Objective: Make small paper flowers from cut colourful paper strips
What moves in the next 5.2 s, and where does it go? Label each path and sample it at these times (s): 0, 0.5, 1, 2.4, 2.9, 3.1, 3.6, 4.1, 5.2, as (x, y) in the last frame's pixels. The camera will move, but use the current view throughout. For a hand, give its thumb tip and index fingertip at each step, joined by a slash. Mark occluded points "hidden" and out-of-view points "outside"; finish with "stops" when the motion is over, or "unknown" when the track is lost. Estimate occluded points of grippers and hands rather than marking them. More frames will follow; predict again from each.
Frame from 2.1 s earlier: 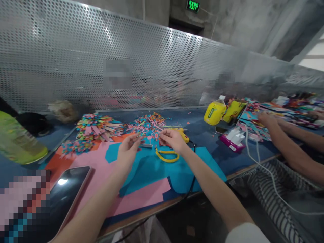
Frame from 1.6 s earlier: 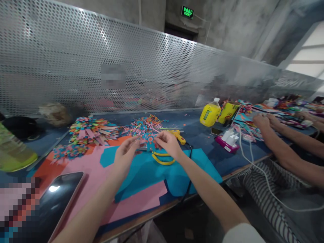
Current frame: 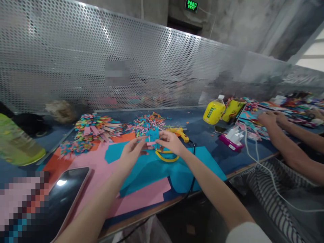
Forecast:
left hand: (148, 141)/(149, 137) (151, 144)/(149, 139) (151, 145)/(149, 139) (152, 145)/(148, 142) (153, 145)/(149, 138) (153, 146)/(149, 138) (154, 146)/(150, 139) (147, 141)/(146, 138) (146, 141)/(144, 136)

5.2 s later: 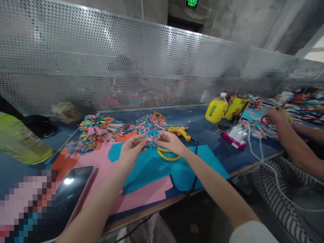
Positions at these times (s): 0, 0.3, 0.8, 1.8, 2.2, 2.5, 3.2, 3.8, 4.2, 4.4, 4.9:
small blue and pink paper flower: (153, 138) (153, 138) (154, 138) (153, 140) (153, 139) (153, 138) (153, 148) stops
left hand: (148, 140)/(146, 135) (149, 141)/(147, 135) (149, 141)/(147, 136) (147, 143)/(148, 140) (142, 140)/(142, 138) (143, 139)/(142, 137) (151, 143)/(148, 137) (154, 144)/(153, 141) (155, 147)/(152, 139) (154, 146)/(151, 138) (152, 145)/(150, 139)
right hand: (156, 142)/(158, 138) (156, 144)/(159, 140) (158, 143)/(160, 139) (157, 144)/(159, 142) (162, 136)/(165, 132) (160, 139)/(159, 133) (154, 146)/(154, 146) (155, 145)/(158, 146) (155, 146)/(156, 147) stops

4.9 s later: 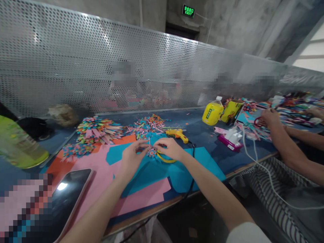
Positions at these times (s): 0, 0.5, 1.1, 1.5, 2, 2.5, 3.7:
left hand: (150, 147)/(149, 141) (150, 148)/(150, 142) (151, 150)/(153, 142) (152, 151)/(156, 143) (153, 149)/(154, 139) (153, 147)/(149, 136) (129, 167)/(128, 158)
right hand: (154, 147)/(153, 149) (154, 148)/(153, 151) (153, 150)/(154, 151) (154, 148)/(156, 148) (157, 147)/(157, 148) (155, 149)/(156, 149) (159, 133)/(156, 132)

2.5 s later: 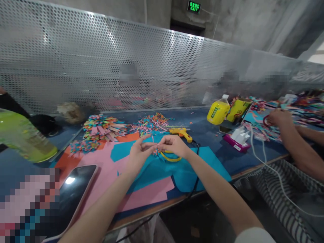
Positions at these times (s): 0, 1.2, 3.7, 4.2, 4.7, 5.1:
yellow-handled scissors: (165, 153) (165, 153) (163, 149) (164, 136) (160, 138) (159, 139)
small pink paper piece: hidden (131, 159) hidden (129, 142) (122, 132) (128, 133)
left hand: (157, 145)/(152, 134) (133, 165)/(132, 155) unknown
right hand: (159, 147)/(160, 147) (163, 131)/(159, 130) (171, 154)/(168, 146) (163, 139)/(167, 134) (157, 145)/(160, 142) (156, 145)/(159, 144)

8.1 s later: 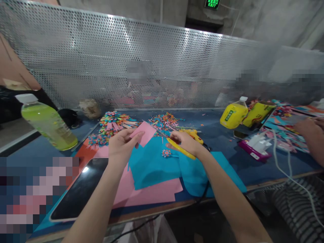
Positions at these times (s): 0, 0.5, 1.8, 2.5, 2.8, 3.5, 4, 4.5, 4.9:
small pink paper piece: (144, 134) (146, 135) (143, 132) (144, 132) (144, 132) (138, 129) (142, 131) stops
left hand: (144, 133)/(142, 133) (146, 134)/(144, 135) (144, 134)/(141, 130) (144, 134)/(141, 130) (144, 134)/(141, 130) (140, 131)/(137, 127) (144, 133)/(141, 128) stops

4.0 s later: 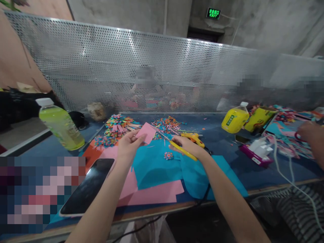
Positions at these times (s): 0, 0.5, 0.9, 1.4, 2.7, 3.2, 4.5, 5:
small pink paper piece: (146, 134) (147, 134) (148, 134) (148, 134) (149, 135) (152, 138) hidden hidden
left hand: (148, 135)/(145, 131) (149, 135)/(146, 131) (149, 136)/(146, 131) (149, 136)/(146, 132) (151, 137)/(148, 133) (153, 139)/(150, 134) (155, 160)/(159, 154) (154, 158)/(161, 155)
right hand: (169, 148)/(173, 146) (170, 148)/(174, 146) (170, 148)/(174, 146) (170, 148)/(174, 146) (170, 148)/(176, 146) (170, 149)/(175, 146) (172, 144)/(180, 144) (172, 144)/(180, 144)

